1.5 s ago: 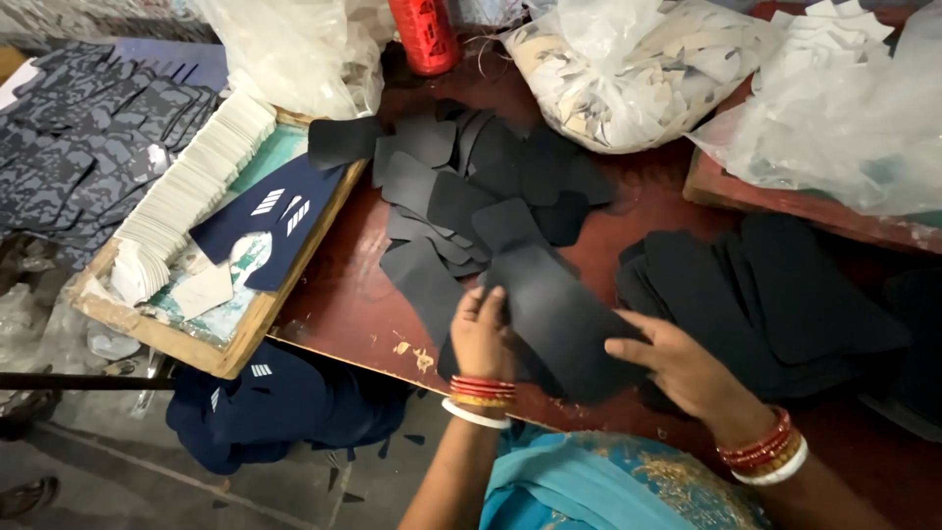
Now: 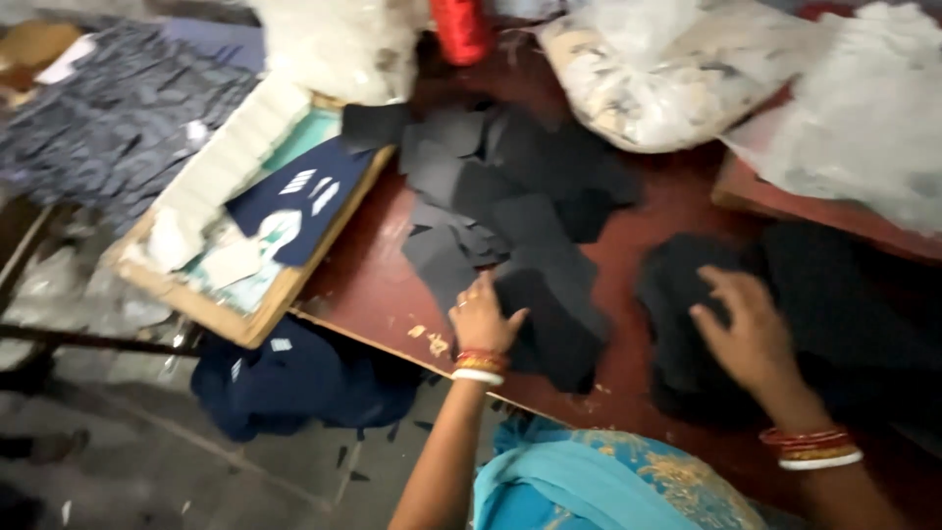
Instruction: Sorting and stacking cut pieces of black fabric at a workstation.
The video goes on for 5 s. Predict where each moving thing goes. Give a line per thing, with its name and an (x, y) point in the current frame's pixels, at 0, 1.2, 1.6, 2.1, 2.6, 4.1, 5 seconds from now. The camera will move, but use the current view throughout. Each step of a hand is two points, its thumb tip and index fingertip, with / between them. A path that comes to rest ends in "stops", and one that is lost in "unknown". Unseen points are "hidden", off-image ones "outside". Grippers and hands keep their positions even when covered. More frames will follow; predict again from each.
black fabric piece: (551, 327) (643, 284) (592, 324) (803, 299) (803, 299) hidden hidden
black fabric piece: hidden (484, 350) (484, 350) (497, 340) (512, 332) (628, 349) (702, 300)
left hand: (518, 306)/(481, 273) (625, 325)/(611, 289) (578, 321)/(587, 305) (465, 328)/(455, 317) (497, 332)/(488, 320) (601, 341)/(608, 334) (534, 337)/(526, 327)

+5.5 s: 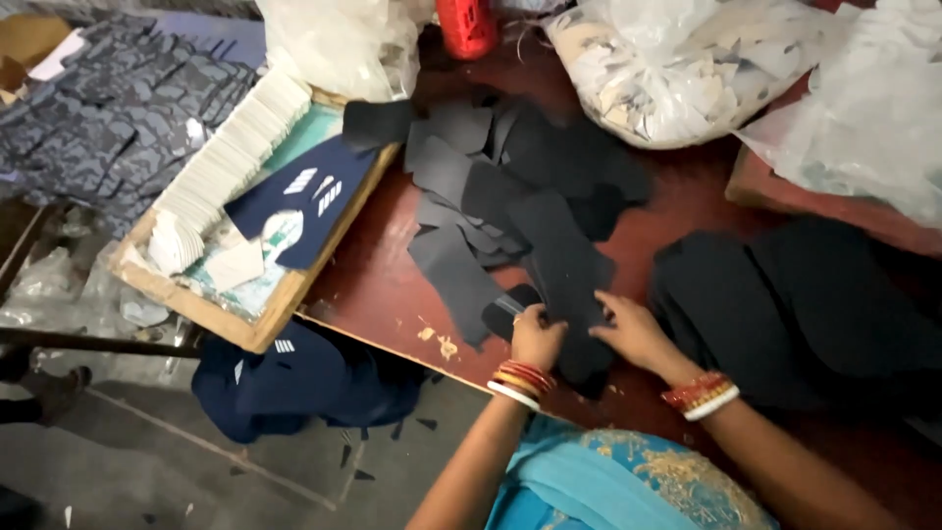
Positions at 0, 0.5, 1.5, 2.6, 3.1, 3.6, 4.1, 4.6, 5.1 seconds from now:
dark grey fabric piece: (571, 302) (563, 298) (603, 281) (630, 315) (634, 324) (625, 329) (654, 325) (714, 291) hidden
black fabric piece with tape strip: (523, 321) (523, 321) (523, 321) (523, 321) (523, 321) (523, 321) (523, 321) (555, 332) (609, 294)
left hand: (559, 318)/(553, 308) (538, 295)/(543, 266) (580, 318)/(602, 319) (608, 322)/(612, 305) (610, 312)/(642, 311) (623, 328)/(637, 309) (635, 338)/(640, 313) (517, 320)/(487, 281) (609, 388)/(609, 369)
right hand: (589, 331)/(594, 289) (591, 312)/(598, 292) (607, 322)/(612, 301) (689, 326)/(692, 325) (693, 344)/(710, 320) (735, 325)/(738, 323) (695, 344)/(703, 328) (668, 335)/(665, 306) (643, 335)/(636, 310)

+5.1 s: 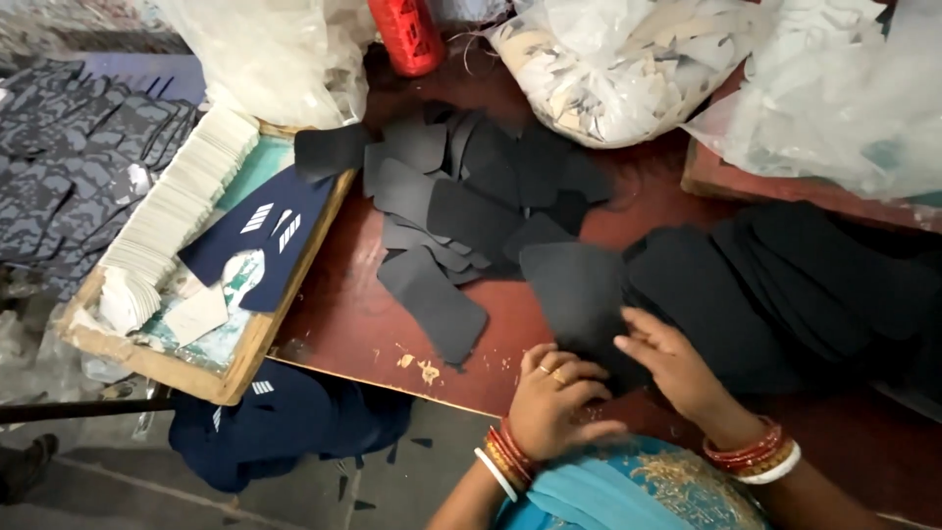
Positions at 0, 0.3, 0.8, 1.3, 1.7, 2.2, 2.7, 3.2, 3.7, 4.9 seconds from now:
black fabric piece with tape strip: (581, 309) (603, 335) (659, 324) (655, 365) (654, 379) (706, 308) hidden hidden hidden hidden
grey fabric piece: (433, 303) (433, 303) (433, 303) (433, 303) (433, 303) (439, 299) (534, 319) (592, 335) (613, 322) (590, 313)
left hand: (595, 402)/(592, 384) (567, 341)/(560, 312) (616, 361)/(611, 318) (612, 360)/(616, 323) (486, 310)/(491, 296) (438, 302)/(403, 312) (516, 319)/(513, 309) (556, 309)/(595, 289) (597, 323)/(612, 320) (559, 315)/(557, 307)
right hand: (623, 341)/(614, 316) (646, 354)/(632, 339) (683, 343)/(675, 314) (721, 333)/(762, 271) (677, 358)/(665, 341) (770, 298)/(786, 265) (668, 331)/(659, 315) (619, 362)/(622, 315) (641, 328)/(658, 302) (880, 267)/(893, 244)

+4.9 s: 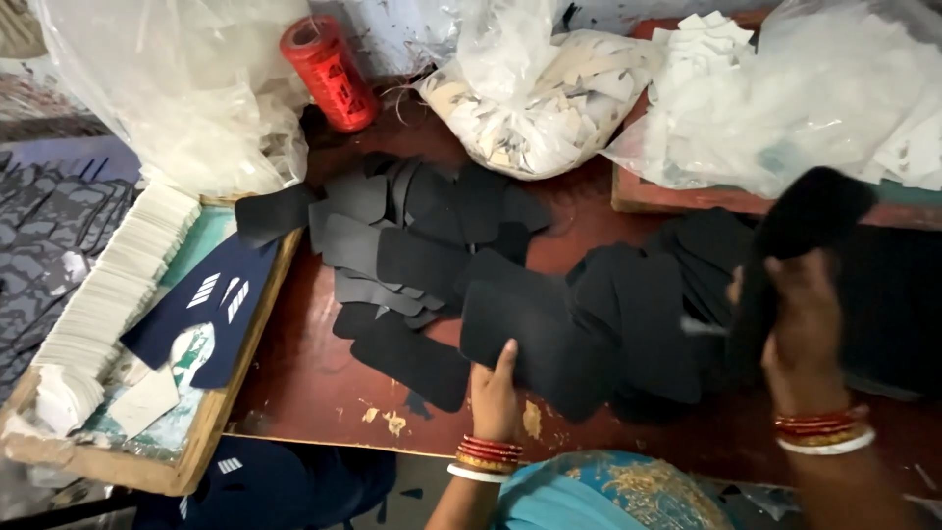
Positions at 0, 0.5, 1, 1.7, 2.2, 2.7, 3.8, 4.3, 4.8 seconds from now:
grey fabric piece: (537, 336) (506, 373) (506, 373) (506, 373) (525, 346) (612, 316) hidden hidden hidden
black fabric piece with tape strip: (787, 253) (713, 306) (760, 250) (629, 313) (629, 313) hidden hidden hidden hidden
clear tape strip: (706, 328) (691, 347) (696, 427) (343, 471) outside hidden hidden hidden hidden
left hand: (507, 342)/(507, 334) (659, 398)/(631, 313) (661, 473)/(656, 466) (349, 500)/(352, 490) outside (314, 500)/(330, 495) (316, 417)/(335, 370) (319, 442)/(315, 431) (406, 375)/(389, 364)
right hand: (772, 261)/(779, 239) (696, 276)/(676, 280) (761, 250)/(747, 261) (533, 372)/(545, 361) (541, 351)/(532, 330) (512, 356)/(505, 338) (317, 443)/(282, 400) (449, 371)/(455, 337) (461, 368)/(455, 345)

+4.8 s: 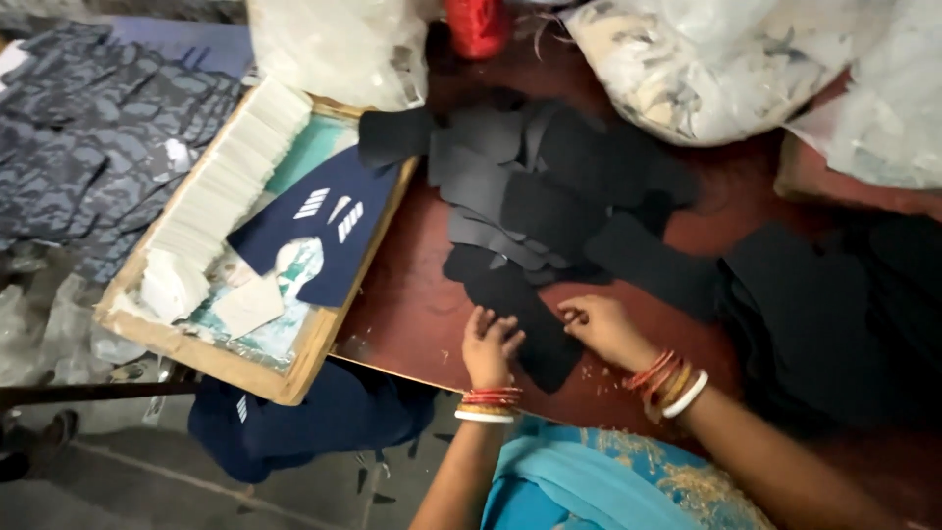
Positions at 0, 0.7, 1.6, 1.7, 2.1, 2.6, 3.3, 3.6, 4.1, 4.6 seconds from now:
black fabric piece: (525, 324) (528, 317) (620, 344) (662, 350) (762, 349) (778, 317) hidden hidden hidden hidden
dark grey fabric piece: (651, 265) (651, 265) (651, 265) (651, 265) (651, 265) (639, 263) (684, 315) (736, 334) (765, 307) hidden
black fabric piece: (549, 212) (549, 212) (549, 212) (549, 212) (549, 212) (549, 212) (549, 212) (549, 212) (562, 223) (525, 279)
left hand: (505, 324)/(483, 308) (528, 322)/(504, 306) (602, 353)/(626, 358) (621, 350)/(644, 351) (605, 313)/(610, 304) (597, 244)/(584, 220) (693, 314)/(689, 308) (701, 301)/(697, 285) (552, 233)/(562, 177) (510, 248)/(489, 236)
right hand: (567, 329)/(562, 304) (580, 354)/(558, 324) (678, 333)/(645, 323) (692, 342)/(668, 333) (821, 340)/(813, 326) (938, 306)/outside (741, 346)/(734, 318) (779, 342)/(782, 320) (928, 318)/outside (719, 327)/(711, 312)

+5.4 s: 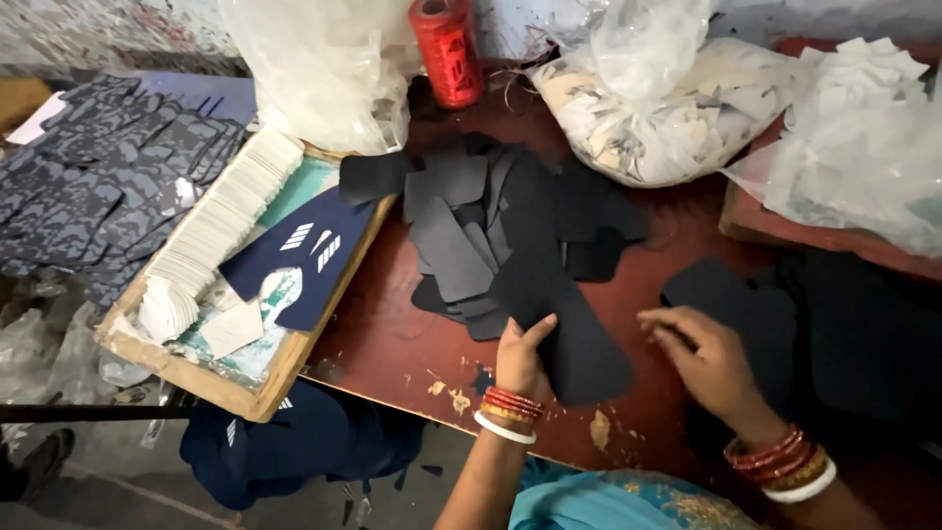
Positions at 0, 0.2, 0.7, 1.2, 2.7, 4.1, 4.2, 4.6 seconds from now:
black fabric piece: (562, 327) (585, 332) (766, 305) hidden hidden hidden hidden hidden
dark grey fabric piece: (449, 250) (449, 250) (449, 250) (471, 247) (562, 334) (818, 439) (772, 416) (833, 432)
left hand: (551, 317)/(542, 296) (572, 321)/(571, 301) (493, 273)/(473, 277) (502, 271)/(460, 276) (516, 328)/(516, 318) (696, 399)/(695, 383) (682, 398)/(674, 382) (709, 410)/(687, 380)
right hand: (654, 336)/(640, 320) (665, 326)/(655, 305) (792, 326)/(805, 327) (750, 317)/(749, 304) (604, 333)/(597, 314) (776, 408)/(775, 397) (830, 384)/(824, 377) (806, 397)/(820, 375)

